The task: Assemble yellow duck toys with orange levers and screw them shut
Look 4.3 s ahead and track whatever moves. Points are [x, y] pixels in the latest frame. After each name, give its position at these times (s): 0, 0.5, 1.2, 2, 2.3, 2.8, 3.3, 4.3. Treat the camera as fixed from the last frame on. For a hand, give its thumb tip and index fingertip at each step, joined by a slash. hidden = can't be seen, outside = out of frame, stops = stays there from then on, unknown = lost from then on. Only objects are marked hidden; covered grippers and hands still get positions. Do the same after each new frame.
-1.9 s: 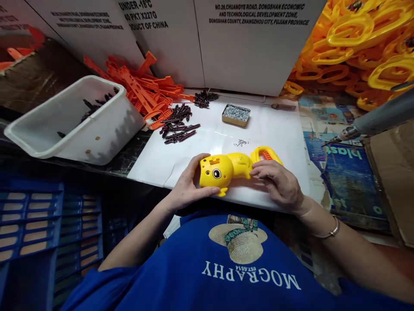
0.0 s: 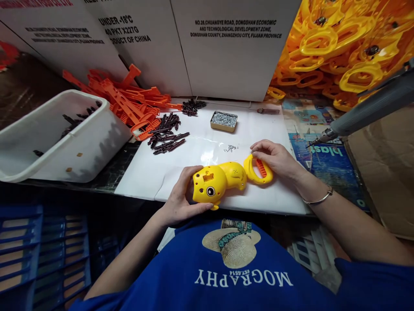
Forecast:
assembled yellow duck toy: [231, 176] [231, 176] [229, 177] [222, 177] [222, 177] [219, 177] [219, 177] [224, 176]
left hand: [211, 205]/[205, 169] [210, 204]/[203, 169] [210, 205]/[204, 169] [203, 204]/[195, 170] [203, 205]/[195, 170] [200, 206]/[191, 171] [201, 205]/[192, 170] [210, 201]/[196, 165]
right hand: [252, 153]/[254, 154] [267, 162]/[270, 161] [262, 170]/[271, 166] [259, 161]/[264, 162] [256, 154]/[262, 156] [239, 144]/[239, 148] [258, 177]/[254, 180] outside/[394, 101]

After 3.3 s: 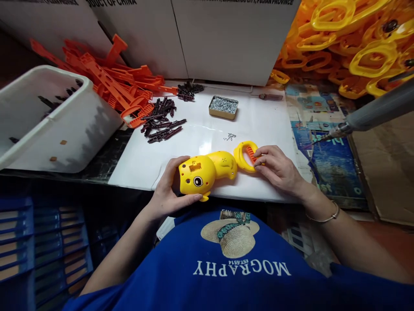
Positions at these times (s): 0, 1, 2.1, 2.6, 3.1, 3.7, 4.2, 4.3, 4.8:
assembled yellow duck toy: [219, 167] [225, 165] [244, 163] [244, 162] [244, 163] [247, 162] stops
gray electric screwdriver: outside outside [408, 103] [402, 108] [383, 115] [409, 84] [372, 77] [362, 76] outside
left hand: [200, 195]/[191, 159] [210, 190]/[194, 154] [227, 181]/[221, 151] [227, 182]/[222, 151] [225, 180]/[222, 150] [229, 180]/[223, 151] stops
right hand: [259, 166]/[255, 169] outside [333, 127]/[334, 115] [330, 130]/[335, 121] [323, 128]/[329, 118] [326, 115]/[335, 104] [303, 102]/[305, 96] [297, 104]/[300, 101] [354, 126]/[369, 107]

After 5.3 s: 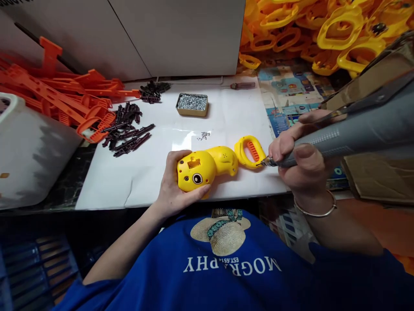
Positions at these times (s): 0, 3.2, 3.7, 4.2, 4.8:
gray electric screwdriver: hidden hidden [327, 157] [353, 65] [273, 56]

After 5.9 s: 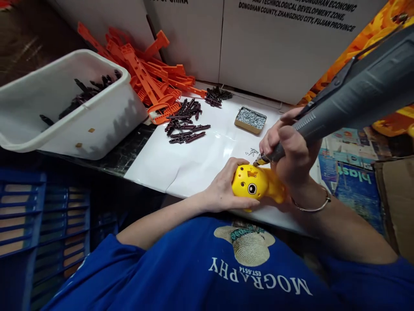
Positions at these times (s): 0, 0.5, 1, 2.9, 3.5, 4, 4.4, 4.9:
assembled yellow duck toy: [268, 183] [263, 195] hidden [268, 189] [256, 195] [228, 182] [215, 166] [228, 187]
gray electric screwdriver: [353, 99] [361, 110] hidden hidden hidden hidden hidden hidden

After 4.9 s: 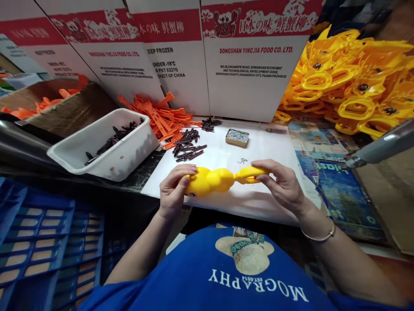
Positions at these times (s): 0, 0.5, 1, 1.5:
assembled yellow duck toy: [221, 180] [226, 192] [230, 188] [240, 199]
left hand: [188, 176]/[193, 174] [191, 184]/[199, 181] [201, 208]/[195, 170] [209, 233]/[203, 178]
right hand: [260, 176]/[252, 164] [260, 199]/[255, 188] [271, 215]/[279, 196] [275, 197]/[274, 188]

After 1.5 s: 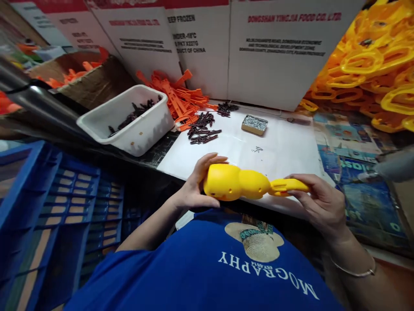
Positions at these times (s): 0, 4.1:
left hand: [219, 211]/[217, 159] [60, 108]/[97, 112]
right hand: [288, 187]/[288, 178] [270, 210]/[263, 212]

